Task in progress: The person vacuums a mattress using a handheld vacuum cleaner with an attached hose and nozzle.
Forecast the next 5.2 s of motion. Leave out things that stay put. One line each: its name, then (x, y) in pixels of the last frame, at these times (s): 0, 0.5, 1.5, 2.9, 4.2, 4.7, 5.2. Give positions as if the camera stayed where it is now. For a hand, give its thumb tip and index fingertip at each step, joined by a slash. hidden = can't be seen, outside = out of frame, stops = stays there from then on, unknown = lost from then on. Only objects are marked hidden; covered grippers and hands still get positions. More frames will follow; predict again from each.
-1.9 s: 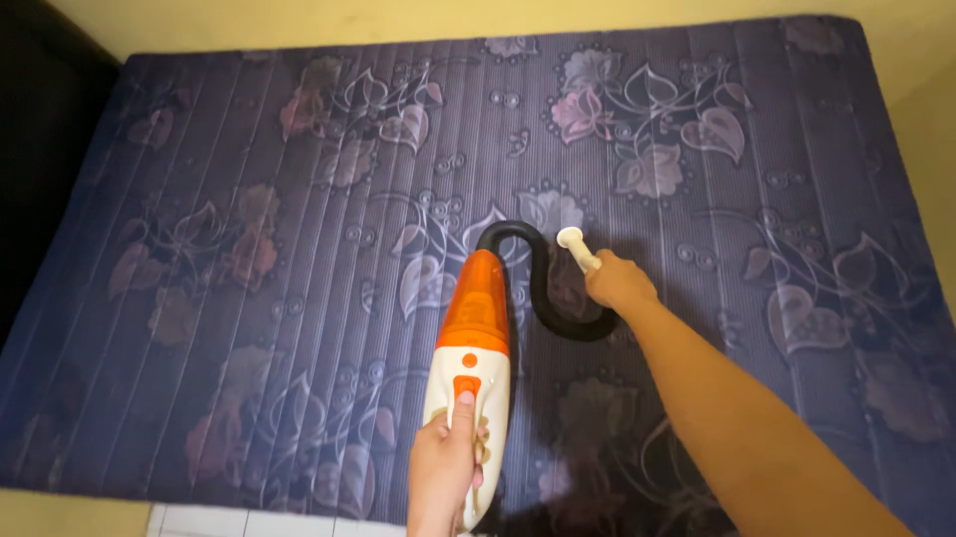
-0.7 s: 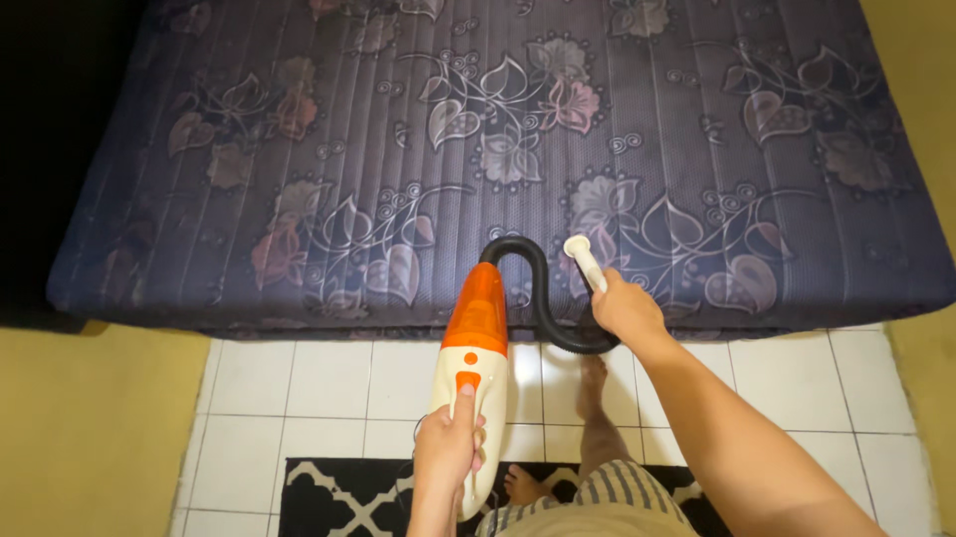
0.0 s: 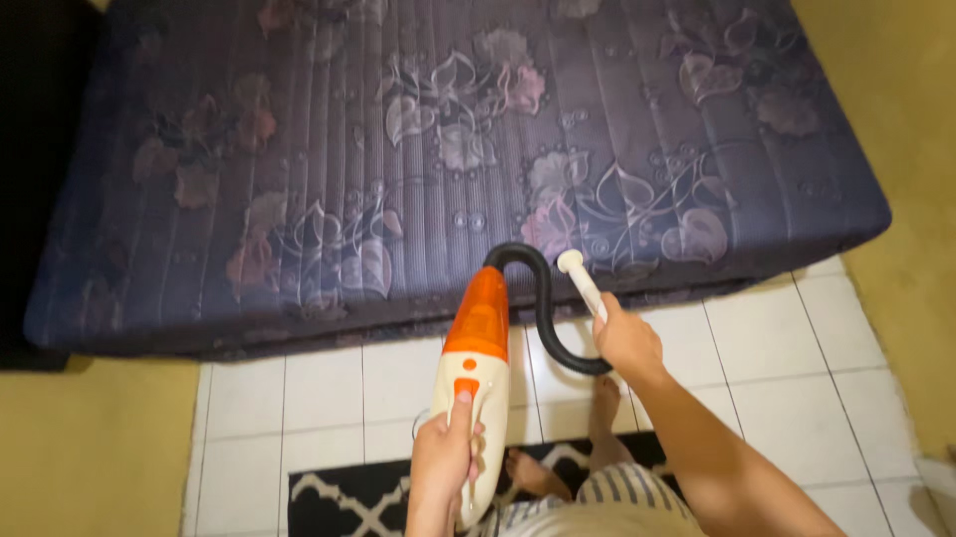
orange and white handheld vacuum: (469, 364) (473, 319) (457, 211) (447, 120) (451, 139) (442, 168) (439, 188)
white nozzle on black hose: (583, 280) (569, 242) (546, 148) (518, 4) outside (529, 48) (534, 106)
left hand: (462, 392)/(481, 433) (466, 345)/(484, 384) (454, 232)/(469, 263) (444, 144)/(458, 173) (444, 174)/(453, 193) (435, 193)/(449, 221) (434, 215)/(452, 247)
right hand: (598, 321)/(605, 298) (577, 277)/(586, 258) (550, 173)/(561, 168) (523, 30)/(533, 21) outside (536, 55)/(545, 57) (542, 119)/(551, 118)

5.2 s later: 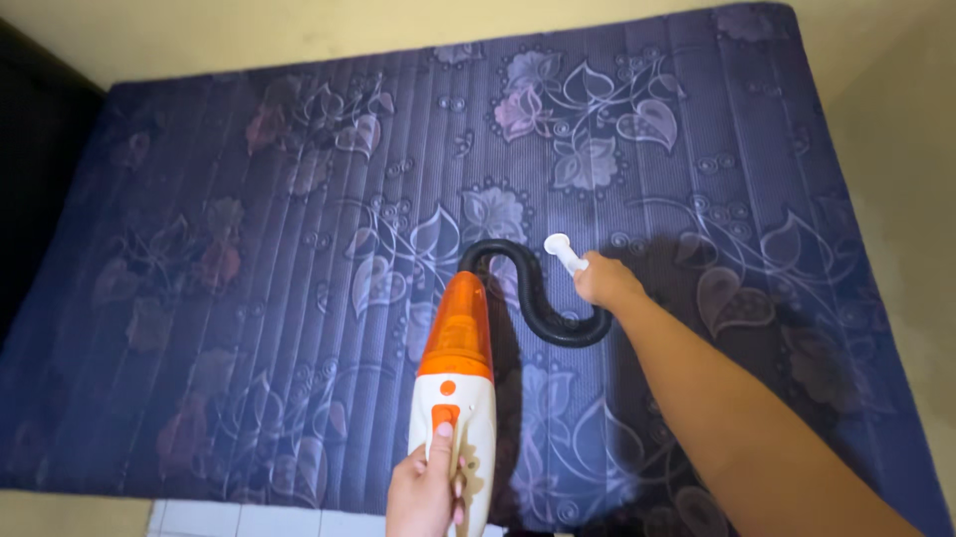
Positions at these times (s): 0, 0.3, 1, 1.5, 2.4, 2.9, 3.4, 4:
orange and white handheld vacuum: (451, 385) (467, 426) outside outside outside (512, 510) (501, 404) (478, 335)
white nozzle on black hose: (569, 257) (576, 289) (622, 421) (644, 523) (649, 455) (631, 361) (601, 286) (583, 222)
left hand: (442, 428)/(462, 469) (458, 474)/(481, 518) outside outside outside outside (497, 443)/(515, 482) (475, 364)/(488, 399)
right hand: (579, 275)/(588, 269) (589, 308)/(597, 301) (643, 452)/(648, 436) outside/(666, 535) (661, 510)/(667, 481) (637, 397)/(646, 373) (605, 319)/(615, 306) (585, 250)/(598, 236)

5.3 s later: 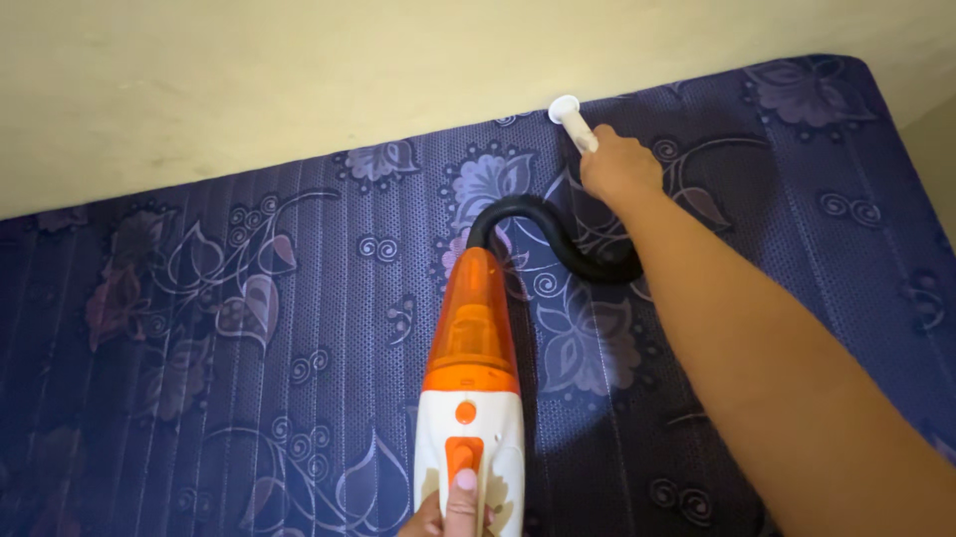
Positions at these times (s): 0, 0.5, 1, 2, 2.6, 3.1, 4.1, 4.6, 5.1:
orange and white handheld vacuum: (468, 400) (448, 467) outside outside outside outside outside outside outside
white nozzle on black hose: (577, 127) (581, 236) (608, 364) outside outside outside outside (710, 497) (666, 413)
left hand: (463, 471)/(476, 496) (442, 533)/outside outside outside outside outside outside outside outside
right hand: (587, 147)/(597, 144) (593, 251)/(608, 249) (625, 387)/(634, 380) outside outside outside outside outside/(733, 526) (682, 474)/(690, 436)

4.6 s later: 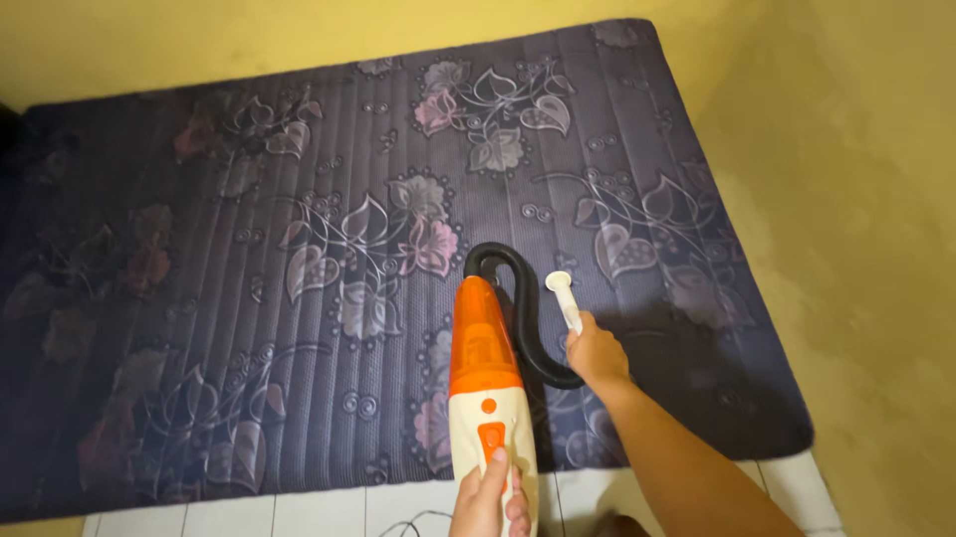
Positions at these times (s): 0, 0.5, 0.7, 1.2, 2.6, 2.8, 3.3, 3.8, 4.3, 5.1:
orange and white handheld vacuum: (488, 400) (466, 353) (463, 315) (460, 250) (460, 210) (459, 229) (458, 292) (478, 335) (490, 415) (542, 525)
white nozzle on black hose: (566, 301) (543, 252) (535, 223) (536, 165) (532, 62) (536, 97) (540, 185) (556, 236) (587, 304) (628, 418)
left hand: (497, 450)/(516, 478) (476, 397)/(490, 421) (470, 353)/(486, 379) (466, 278)/(480, 301) (464, 256)/(478, 266) (463, 275)/(475, 285) (460, 344)/(473, 353) (484, 389)/(504, 404) (497, 470)/(514, 497) outside
right hand: (570, 329)/(579, 319) (548, 284)/(558, 267) (540, 254)/(550, 244) (540, 191)/(550, 186) (543, 68)/(551, 68) (544, 106)/(553, 106) (549, 197)/(556, 196) (569, 251)/(574, 249) (599, 318)/(605, 310) (643, 453)/(648, 435)

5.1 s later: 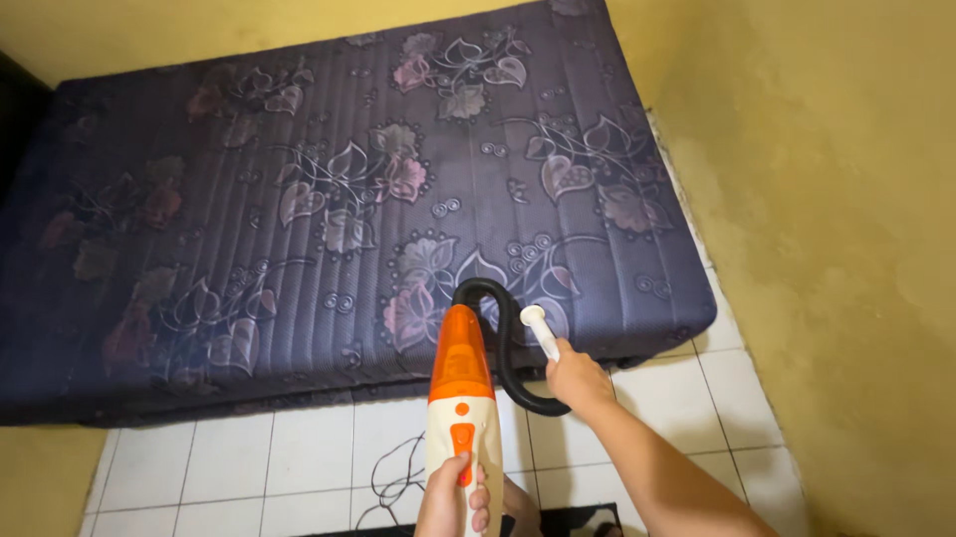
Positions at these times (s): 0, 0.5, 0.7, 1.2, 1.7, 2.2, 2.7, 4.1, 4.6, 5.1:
orange and white handheld vacuum: (462, 409) (483, 422) (484, 413) (461, 361) (437, 320) (424, 242) (418, 185) (426, 158) (438, 217) (429, 234)
white nozzle on black hose: (544, 334) (563, 336) (563, 328) (555, 285) (538, 246) (507, 175) (501, 111) (490, 7) (508, 82) (519, 147)
left hand: (461, 453)/(479, 474) (472, 464)/(501, 490) (471, 459)/(500, 481) (451, 406)/(475, 430) (426, 357)/(448, 380) (414, 275)/(436, 294) (413, 216)/(432, 233) (416, 203)/(437, 212) (434, 261)/(454, 270) (421, 271)/(445, 287)
right hand: (552, 360)/(560, 349) (575, 372)/(579, 352) (574, 366)/(580, 342) (559, 321)/(571, 303) (541, 277)/(552, 263) (511, 200)/(521, 191) (505, 136)/(514, 128) (493, 4)/(509, 3) (513, 89)/(523, 85) (525, 151)/(536, 147)

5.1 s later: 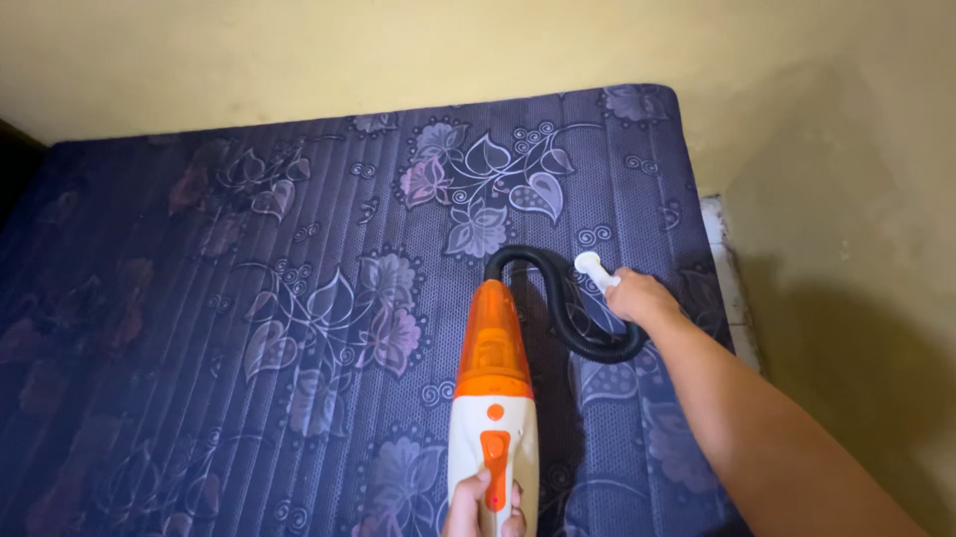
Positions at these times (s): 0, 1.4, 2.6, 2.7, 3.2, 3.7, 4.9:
orange and white handheld vacuum: (493, 406) outside outside outside outside (622, 429) (543, 212)
white nozzle on black hose: (599, 274) (668, 452) (721, 514) (715, 493) (689, 400) (662, 306) (595, 93)
left hand: (483, 463)/(514, 488) outside outside outside outside (622, 489)/(661, 521) (538, 261)/(560, 280)
right hand: (609, 284)/(618, 274) (690, 483)/(690, 465) outside/(742, 534) outside/(736, 513) (706, 442)/(708, 414) (676, 340)/(676, 321) (602, 118)/(610, 109)

